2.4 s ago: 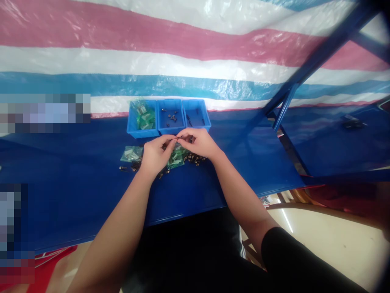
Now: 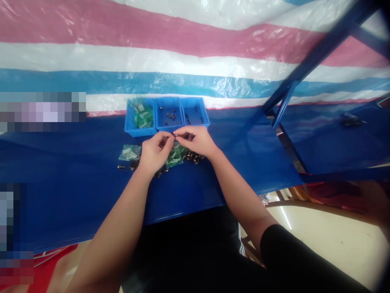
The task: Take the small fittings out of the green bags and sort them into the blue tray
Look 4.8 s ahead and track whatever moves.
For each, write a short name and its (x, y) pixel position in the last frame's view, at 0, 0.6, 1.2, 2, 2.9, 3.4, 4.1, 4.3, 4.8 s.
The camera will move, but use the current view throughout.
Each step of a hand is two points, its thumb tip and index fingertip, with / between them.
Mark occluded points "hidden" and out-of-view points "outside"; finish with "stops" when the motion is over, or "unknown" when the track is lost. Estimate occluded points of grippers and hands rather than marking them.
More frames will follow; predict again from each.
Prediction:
small black and brass fitting: hidden hidden hidden hidden hidden (187, 136) (185, 136) (177, 134) (176, 136)
right hand: (177, 139)/(173, 135) (177, 139)/(173, 135) (177, 139)/(173, 136) (176, 139)/(173, 136) (178, 133)/(177, 114) (190, 137)/(186, 137) (188, 136)/(186, 137) (180, 136)/(178, 134) (178, 140)/(175, 133)

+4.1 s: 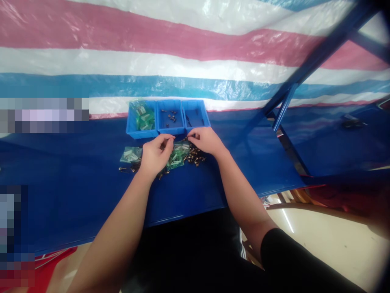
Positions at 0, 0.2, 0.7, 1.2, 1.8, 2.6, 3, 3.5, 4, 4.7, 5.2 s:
small black and brass fitting: (186, 138) (178, 136) stops
right hand: (189, 138)/(187, 139) (181, 138)/(180, 136) (179, 142)/(176, 135) (176, 142)/(175, 139) (180, 144)/(178, 142) (179, 141)/(176, 140) (175, 142)/(174, 140) (176, 141)/(171, 139) stops

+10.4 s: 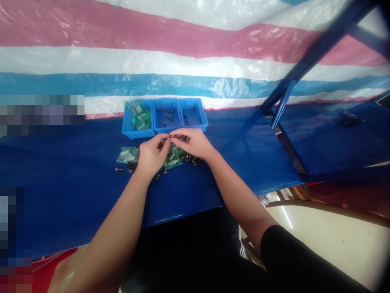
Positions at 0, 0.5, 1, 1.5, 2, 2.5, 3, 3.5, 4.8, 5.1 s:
left hand: (170, 141)/(171, 138) (169, 141)/(170, 139) (170, 141)/(171, 138) (173, 142)/(173, 141) (166, 138)/(167, 139) (170, 140)/(170, 142) (159, 135)/(160, 137) (171, 141)/(168, 140) (167, 138)/(168, 131) (170, 140)/(170, 136)
right hand: (173, 140)/(169, 137) (173, 141)/(170, 139) (175, 140)/(172, 139) (177, 143)/(175, 144) (171, 139)/(168, 140) (175, 142)/(171, 142) (178, 138)/(172, 136) (180, 139)/(175, 138) (178, 137)/(176, 136) (174, 138)/(170, 138)

